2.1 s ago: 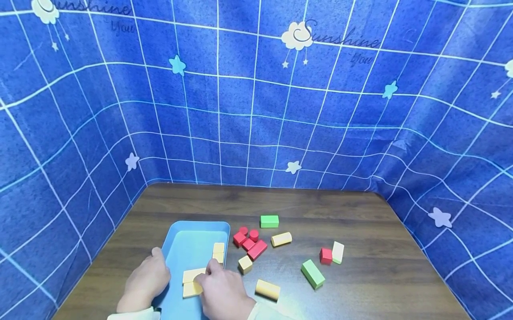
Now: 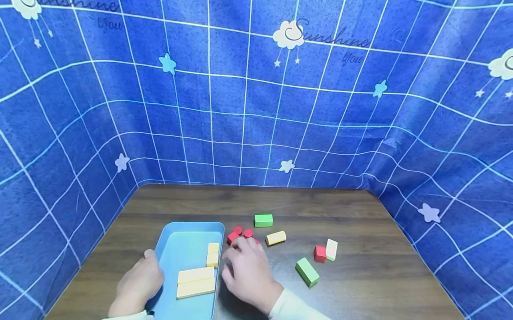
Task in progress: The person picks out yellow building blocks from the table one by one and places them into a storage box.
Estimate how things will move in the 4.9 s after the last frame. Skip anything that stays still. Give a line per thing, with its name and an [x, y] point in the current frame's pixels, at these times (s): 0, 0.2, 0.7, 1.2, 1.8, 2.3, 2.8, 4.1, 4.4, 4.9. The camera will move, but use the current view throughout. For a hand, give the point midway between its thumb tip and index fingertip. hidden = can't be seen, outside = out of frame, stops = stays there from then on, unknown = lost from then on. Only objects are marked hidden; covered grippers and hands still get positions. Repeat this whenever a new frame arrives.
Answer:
right hand: [221, 262] [228, 254] [238, 244] [246, 238] [253, 238] [255, 238] [255, 239] stops

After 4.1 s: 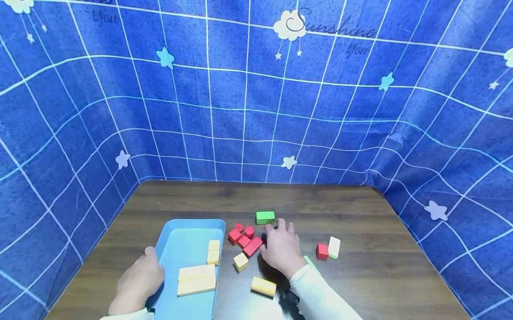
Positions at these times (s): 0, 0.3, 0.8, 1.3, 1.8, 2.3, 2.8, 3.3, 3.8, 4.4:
yellow cylinder block: hidden hidden hidden hidden hidden hidden [271, 237] [270, 234] [259, 237] [244, 244]
right hand: [256, 238] [258, 238] [259, 240] [260, 241] [263, 242] [262, 241] [261, 240] [260, 237] [250, 236] [236, 246]

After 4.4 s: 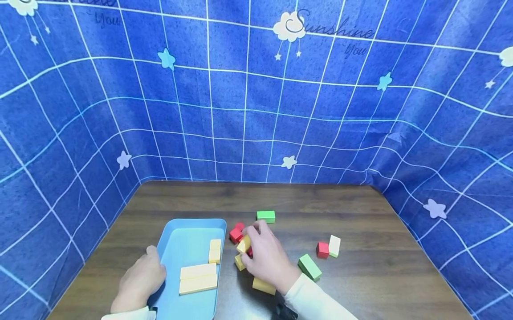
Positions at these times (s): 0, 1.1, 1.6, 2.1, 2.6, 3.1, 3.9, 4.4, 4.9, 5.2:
yellow cylinder block: [245, 243] [212, 279] [210, 284] [209, 290] [210, 299] stops
right hand: [237, 244] [207, 282] [204, 287] [203, 293] [202, 301] [204, 291] [252, 249] [254, 249] [250, 251] [240, 256]

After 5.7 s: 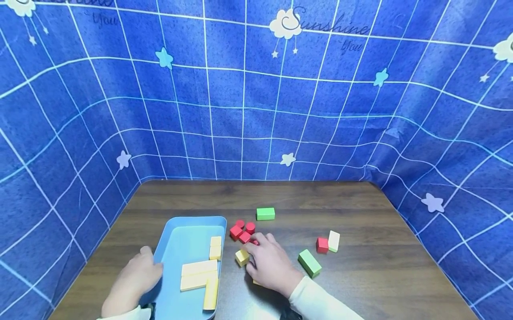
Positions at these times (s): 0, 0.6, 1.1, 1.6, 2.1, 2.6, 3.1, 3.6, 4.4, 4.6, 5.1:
yellow cube block: [242, 258] [245, 259] [244, 256] [239, 258] [233, 259] [226, 262] [221, 263] [214, 267] [204, 268] [202, 269] [198, 273]
left hand: [147, 257] [148, 258] [145, 267] stops
right hand: [240, 254] [243, 256] [243, 255] [238, 255] [231, 258] [224, 262] [220, 263] [214, 267] [204, 268] [202, 269] [197, 272]

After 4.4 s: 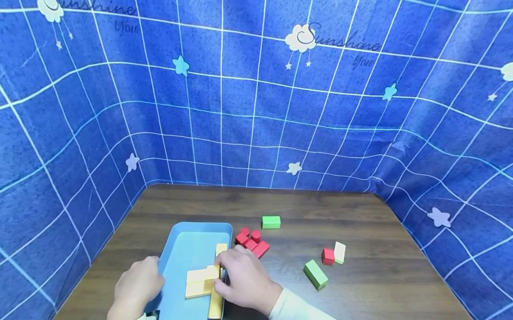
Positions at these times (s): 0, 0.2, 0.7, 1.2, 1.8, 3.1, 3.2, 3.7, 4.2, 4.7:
yellow cube block: [213, 274] [211, 274] [207, 279] [202, 285] [198, 290] [199, 301] [199, 301] [199, 305] stops
right hand: [213, 274] [211, 275] [206, 278] [201, 283] [197, 290] [197, 301] stops

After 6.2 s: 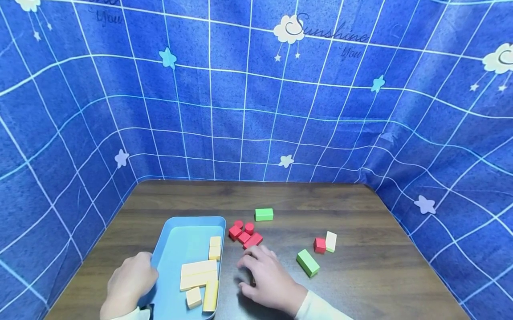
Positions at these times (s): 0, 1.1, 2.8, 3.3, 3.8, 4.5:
yellow cylinder block: hidden [260, 279] [251, 272] [236, 267] [214, 268] [197, 271]
right hand: [234, 276] [247, 277] [239, 272] [223, 267] [204, 268] [186, 271]

